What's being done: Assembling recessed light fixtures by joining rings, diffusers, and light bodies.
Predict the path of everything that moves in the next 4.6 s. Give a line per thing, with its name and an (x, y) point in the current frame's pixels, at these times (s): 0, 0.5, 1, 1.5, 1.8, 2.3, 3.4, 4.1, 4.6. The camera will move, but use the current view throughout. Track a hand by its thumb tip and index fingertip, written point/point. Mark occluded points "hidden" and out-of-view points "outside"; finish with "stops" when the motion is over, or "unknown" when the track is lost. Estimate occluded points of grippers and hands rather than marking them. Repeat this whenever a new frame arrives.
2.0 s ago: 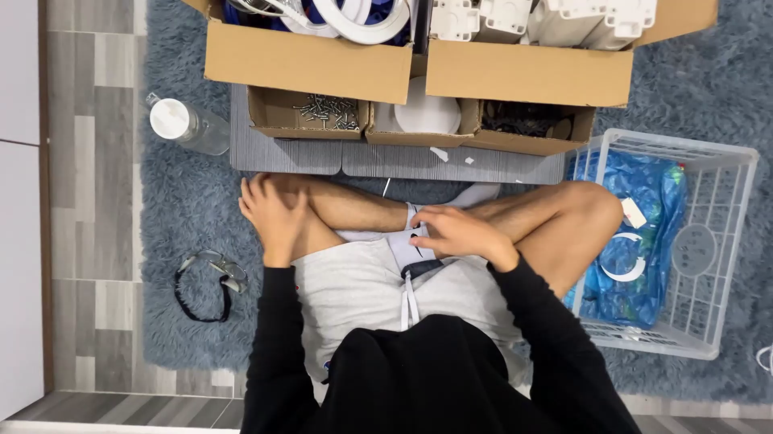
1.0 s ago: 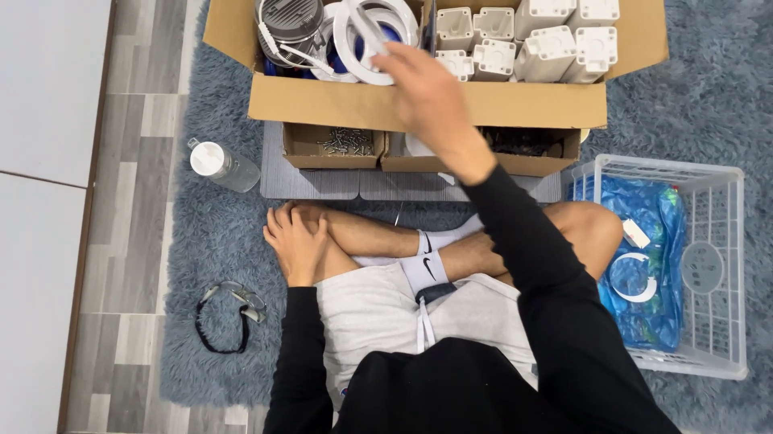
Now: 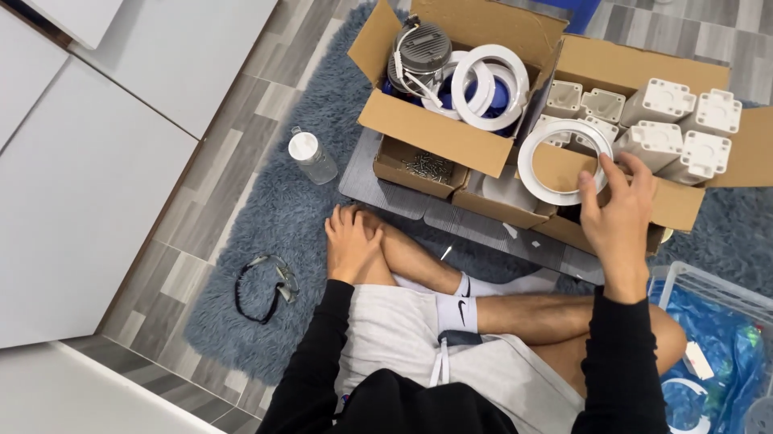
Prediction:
frosted white diffuser disc: hidden hidden hidden (494, 182) (497, 182) (557, 167) (561, 161) (570, 166) (570, 166)
left hand: (381, 228)/(363, 214) (384, 225)/(366, 213) (385, 226)/(367, 213) (384, 225)/(366, 213) (383, 225)/(365, 212) (378, 231)/(360, 214) (381, 227)/(362, 215) (424, 218)/(431, 193) (437, 69)/(419, 21)
right hand: (584, 176)/(600, 158) (490, 224)/(503, 201) (464, 202)/(481, 201) (498, 204)/(499, 197) (521, 199)/(496, 192) (592, 178)/(611, 157) (571, 167)/(594, 145) (576, 262)/(591, 251) (567, 287)/(571, 287)

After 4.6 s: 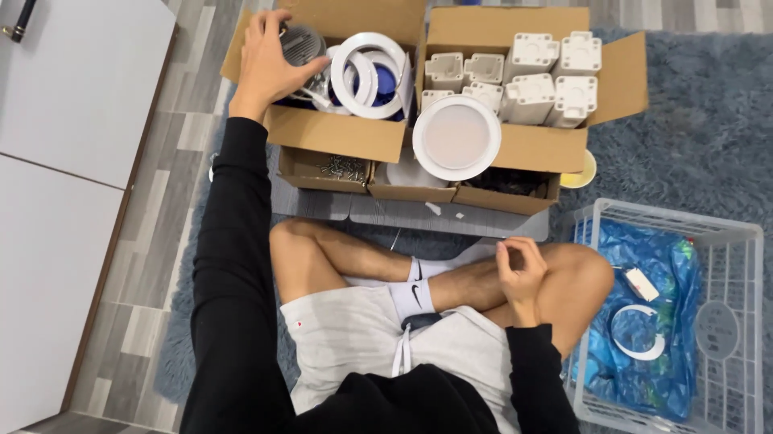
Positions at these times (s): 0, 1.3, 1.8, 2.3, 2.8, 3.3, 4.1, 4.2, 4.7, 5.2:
white plastic trim ring: (457, 137) (457, 137) (457, 137) (457, 137) (457, 137) (457, 137) (457, 137) (457, 137) (464, 136) (473, 216)
gray finned light body with wire: (300, 48) (413, 233) (444, 215) (460, 135) (463, 130) (463, 130) (465, 129) (464, 128) (467, 133) (454, 214)
left hand: (324, 61)/(290, 17) (448, 257)/(415, 205) (428, 231)/(425, 185) (442, 151)/(445, 110) (446, 141)/(447, 108) (444, 139)/(448, 110) (447, 139)/(447, 105) (441, 138)/(443, 105) (473, 165)/(488, 107) (468, 248)/(481, 176)
right hand: (500, 247)/(503, 245) (432, 281)/(454, 246) (474, 225)/(485, 199) (485, 146)/(495, 121) (482, 138)/(492, 121) (480, 140)/(492, 120) (479, 138)/(492, 118) (477, 138)/(491, 118) (471, 141)/(487, 118) (467, 279)/(519, 197)

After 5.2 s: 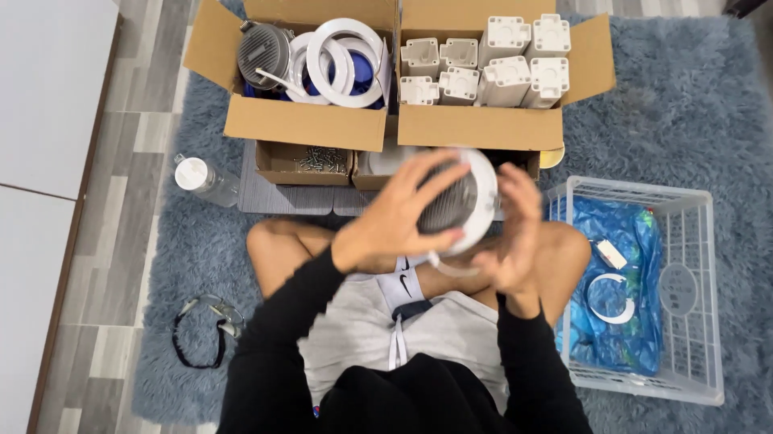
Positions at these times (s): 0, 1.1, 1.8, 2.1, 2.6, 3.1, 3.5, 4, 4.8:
white plastic trim ring: (465, 203) (443, 282) (455, 277) (438, 282) (594, 280) (661, 234) (657, 234) (646, 226) (646, 226)
white plastic trim ring: (348, 63) (348, 63) (348, 63) (348, 63) (348, 63) (348, 63) (348, 63) (348, 63) (393, 45)
frosted white diffuser disc: hidden hidden hidden (441, 282) (596, 281) (662, 234) (657, 234) (646, 226) (646, 226)
gray finned light body with wire: (447, 203) (431, 285) (439, 279) (421, 273) hidden hidden hidden hidden hidden
left hand: (462, 234)/(469, 164) (437, 309)/(436, 252) (461, 299)/(445, 244) (436, 291)/(435, 237) (485, 315)/(492, 273) (468, 331)/(474, 300) (462, 324)/(468, 287) (407, 186)/(408, 156) (373, 78)/(387, 63)
right hand: (464, 263)/(506, 180) (444, 317)/(446, 236) (474, 293)/(448, 229) (460, 271)/(439, 259) (613, 290)/(624, 272) (666, 250)/(679, 248) (663, 250)/(678, 246) (554, 221)/(567, 214) (566, 223)/(569, 220)

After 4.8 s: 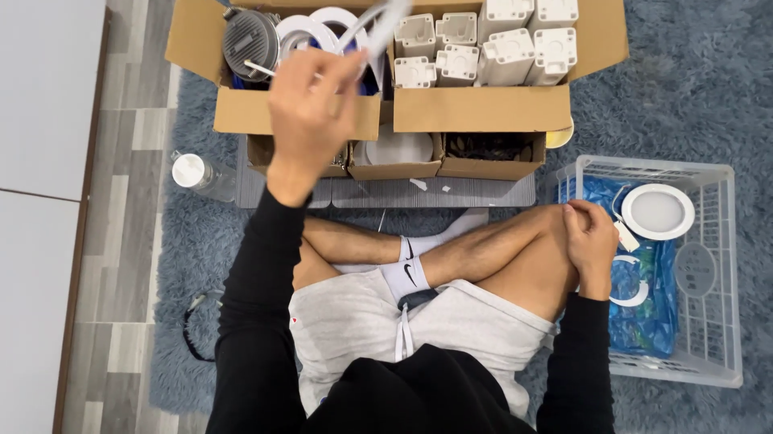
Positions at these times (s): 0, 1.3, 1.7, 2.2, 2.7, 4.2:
white plastic trim ring: (372, 30) (439, 107) stops
frosted white diffuser disc: (399, 147) (399, 147) (399, 147) (403, 151) (407, 153) (378, 163)
left hand: (351, 69)/(362, 53) (405, 187)/(404, 152) (415, 196)/(398, 192) (413, 163)/(419, 155) (411, 166)/(406, 146) (397, 190)/(379, 156)

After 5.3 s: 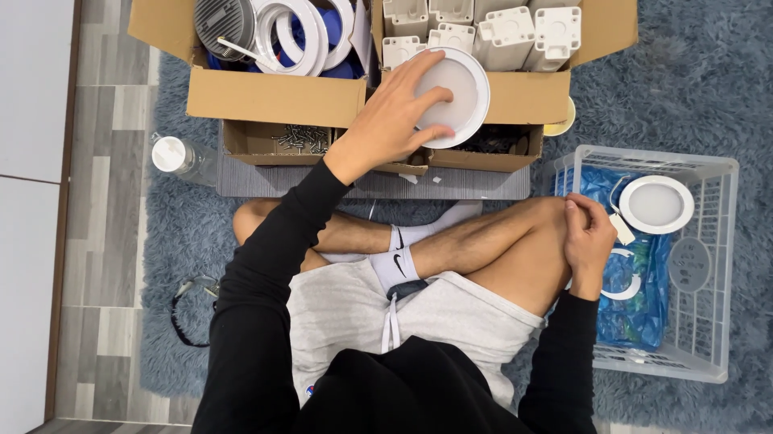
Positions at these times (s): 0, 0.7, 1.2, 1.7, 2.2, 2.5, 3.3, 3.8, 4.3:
frosted white diffuser disc: (443, 96) (423, 93) (423, 93) (423, 93) (423, 93) (423, 93) (423, 93) hidden hidden
gray finned light body with wire: (225, 23) (225, 23) outside outside (391, 164) (419, 181) (442, 131) (438, 94) (435, 92)
left hand: (451, 130)/(443, 102) (361, 52)/(352, 34) (260, 31)/outside (240, 13)/outside (425, 191)/(398, 118) (442, 203)/(418, 140) (427, 148)/(422, 94) (421, 115)/(414, 70) (416, 109)/(410, 71)
right hand: (571, 205)/(571, 198) (572, 203)/(572, 197) (571, 197)/(572, 191) (571, 196)/(574, 191) (424, 236)/(455, 202) (427, 224)/(472, 191) (465, 143)/(486, 110) (467, 106)/(476, 79) (457, 104)/(467, 79)

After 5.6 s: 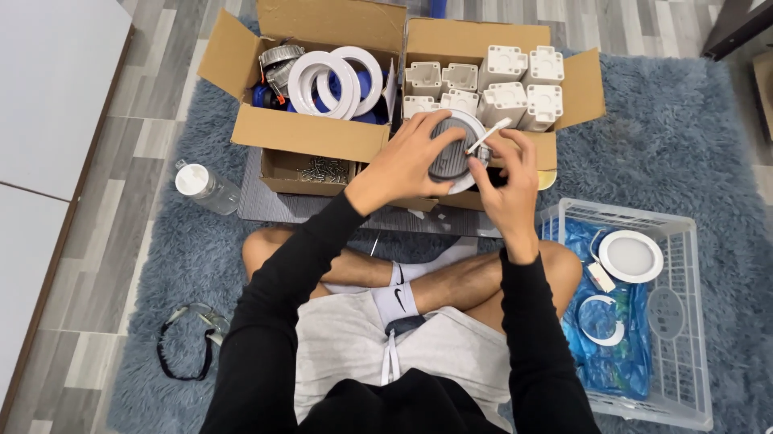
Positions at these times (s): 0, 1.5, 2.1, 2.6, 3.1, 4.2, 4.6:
white plastic trim ring: (452, 151) (441, 267) (442, 274) (446, 275) (496, 293) (585, 235) (578, 236)
frosted white diffuser disc: hidden hidden hidden hidden (496, 293) (585, 237) (578, 235)
gray finned light body with wire: (451, 148) (429, 269) (431, 278) (434, 277) hidden hidden hidden
left hand: (451, 186)/(464, 133) (439, 307)/(434, 236) (438, 314)/(439, 251) (441, 317)/(440, 250) (452, 317)/(456, 257) (403, 308)/(406, 279) (403, 306)/(405, 283)
right hand: (469, 159)/(484, 137) (438, 292)/(442, 215) (434, 323)/(449, 232) (451, 329)/(450, 230) (528, 276)/(526, 267) (610, 243)/(619, 241) (612, 248)/(623, 241)

